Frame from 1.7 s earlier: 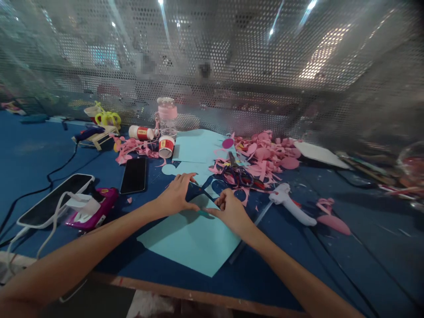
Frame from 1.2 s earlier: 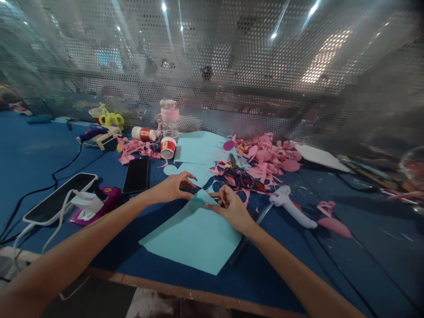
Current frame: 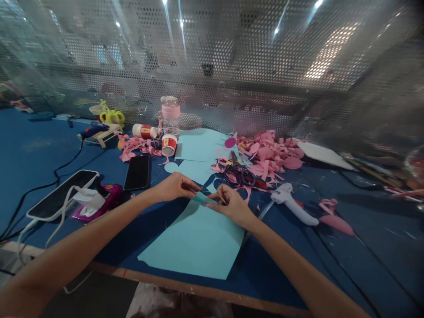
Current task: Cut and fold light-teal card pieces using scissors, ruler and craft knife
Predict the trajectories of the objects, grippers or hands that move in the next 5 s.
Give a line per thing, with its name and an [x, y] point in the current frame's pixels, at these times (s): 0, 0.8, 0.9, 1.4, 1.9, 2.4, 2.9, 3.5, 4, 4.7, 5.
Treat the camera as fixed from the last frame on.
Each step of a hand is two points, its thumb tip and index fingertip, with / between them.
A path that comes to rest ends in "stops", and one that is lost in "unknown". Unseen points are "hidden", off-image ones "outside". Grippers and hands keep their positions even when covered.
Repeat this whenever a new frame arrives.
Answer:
light-teal card sheet: [197, 238] [197, 242] [197, 242] [204, 247] [205, 248] [207, 249] [202, 247] [202, 246] [206, 253] [208, 224] [214, 199]
left hand: [196, 198]/[201, 190] [203, 187]/[195, 192] [203, 189]/[195, 192] [208, 191]/[195, 196] [209, 193]/[194, 196] [208, 193]/[195, 196] [208, 192]/[196, 195] [209, 186]/[199, 194] [207, 198]/[199, 201] [208, 180]/[204, 181] [213, 160]/[207, 160]
right hand: [206, 204]/[222, 198] [206, 205]/[222, 199] [206, 205]/[223, 198] [210, 207]/[224, 199] [211, 208]/[225, 199] [210, 207]/[224, 199] [215, 190]/[219, 197] [216, 186]/[218, 198] [214, 187]/[217, 199] [215, 200]/[223, 203] [218, 178]/[238, 176]

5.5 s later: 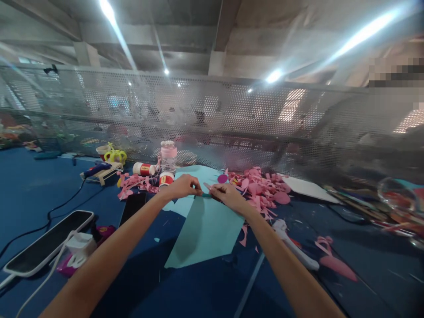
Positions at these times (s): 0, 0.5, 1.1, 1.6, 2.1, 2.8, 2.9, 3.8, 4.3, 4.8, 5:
light-teal card sheet: [206, 230] [204, 235] [203, 237] [203, 236] [211, 223] [216, 226] [217, 225] [228, 231] stops
left hand: [203, 193]/[199, 194] [203, 187]/[201, 193] [200, 201]/[198, 202] [203, 203]/[199, 201] [199, 187]/[193, 187] [204, 192]/[198, 194] [205, 193]/[198, 194] [203, 197]/[203, 193] [202, 198]/[204, 197] stops
right hand: [208, 188]/[215, 199] [208, 187]/[210, 197] [203, 194]/[207, 202] [204, 193]/[208, 197] [223, 198]/[228, 194] [220, 199]/[223, 195] [218, 200]/[222, 197] [214, 194]/[225, 199] stops

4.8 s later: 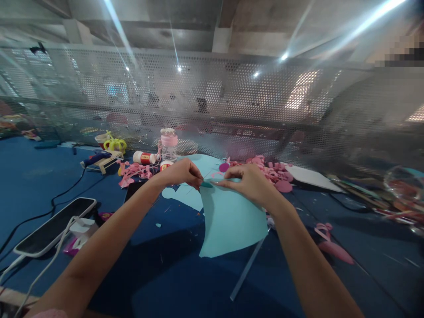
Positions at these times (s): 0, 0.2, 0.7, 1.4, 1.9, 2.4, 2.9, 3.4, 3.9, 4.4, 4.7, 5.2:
light-teal card sheet: [231, 218] [231, 218] [230, 219] [230, 220] [230, 221] [230, 222] [211, 245] [185, 251] [185, 254] [187, 256] stops
left hand: [202, 185]/[203, 185] [203, 186]/[203, 186] [202, 185]/[201, 186] [200, 186]/[201, 188] [200, 188]/[199, 188] [204, 191]/[201, 188] [197, 199]/[197, 199] [193, 229]/[196, 205] [193, 233]/[195, 199] [192, 234]/[196, 201] [191, 217]/[196, 194] [192, 219]/[197, 197]
right hand: [214, 182]/[225, 187] [214, 182]/[226, 187] [214, 182]/[227, 188] [214, 182]/[227, 189] [213, 183]/[225, 190] [214, 183]/[226, 191] [210, 203]/[221, 210] [205, 231]/[208, 231] [204, 233]/[199, 204] [204, 234]/[198, 206] [203, 230]/[199, 204] [202, 233]/[204, 202]

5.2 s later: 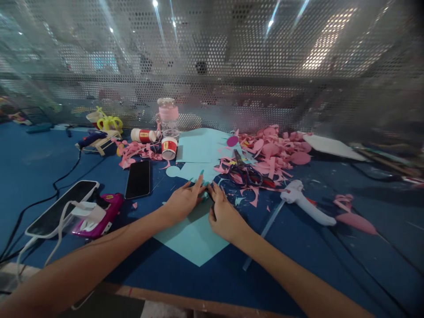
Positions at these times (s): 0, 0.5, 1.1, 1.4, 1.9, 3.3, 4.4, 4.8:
light-teal card sheet: [197, 234] [196, 234] [194, 236] [194, 237] [192, 235] [208, 212] [219, 199] [224, 202]
left hand: [200, 197]/[205, 175] [198, 200]/[206, 176] [198, 206]/[204, 176] [198, 205]/[205, 178] [197, 201]/[196, 170] [210, 177]/[212, 178] [206, 163]/[208, 166] [213, 172]/[210, 170]
right hand: [212, 210]/[213, 180] [212, 210]/[213, 182] [214, 220]/[214, 185] [214, 220]/[212, 186] [214, 219]/[209, 189] [225, 178]/[227, 180] [221, 152]/[231, 160] [224, 154]/[232, 162]

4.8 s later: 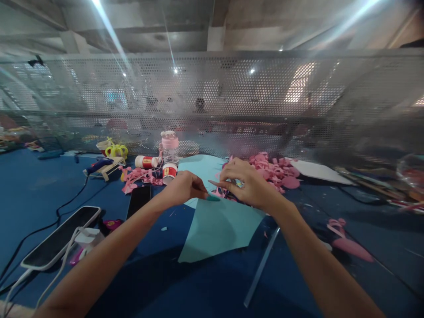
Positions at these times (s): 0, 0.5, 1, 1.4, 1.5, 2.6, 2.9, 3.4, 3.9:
light-teal card sheet: [219, 226] [223, 233] [224, 241] [225, 240] [226, 241] [224, 246] [244, 271] [252, 266] [226, 228]
left hand: [208, 197]/[206, 195] [211, 205]/[207, 200] [215, 210]/[210, 201] [214, 210]/[208, 201] [214, 208]/[208, 200] [214, 212]/[213, 202] [215, 208]/[214, 203] [217, 207]/[215, 198] [211, 198]/[212, 192]

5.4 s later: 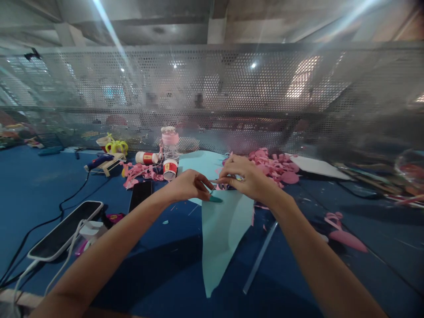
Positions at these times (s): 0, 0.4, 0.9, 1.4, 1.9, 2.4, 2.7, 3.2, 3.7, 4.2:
light-teal card sheet: [225, 230] [227, 236] [227, 233] [221, 231] [226, 230] [217, 231] [226, 228] [218, 230] [215, 250] [205, 262]
left hand: [210, 202]/[214, 191] [212, 205]/[214, 194] [210, 203]/[211, 189] [211, 204]/[208, 188] [206, 200]/[211, 188] [210, 203]/[208, 190] [207, 200]/[209, 190] [207, 202]/[210, 190] [203, 227]/[209, 208] [203, 242]/[203, 211]
right hand: [217, 178]/[221, 184] [218, 179]/[221, 185] [213, 183]/[216, 187] [207, 188]/[212, 193] [208, 185]/[211, 190] [206, 189]/[210, 192] [208, 188]/[212, 191] [209, 185]/[214, 191] [205, 207]/[214, 213] [211, 218]/[211, 226]

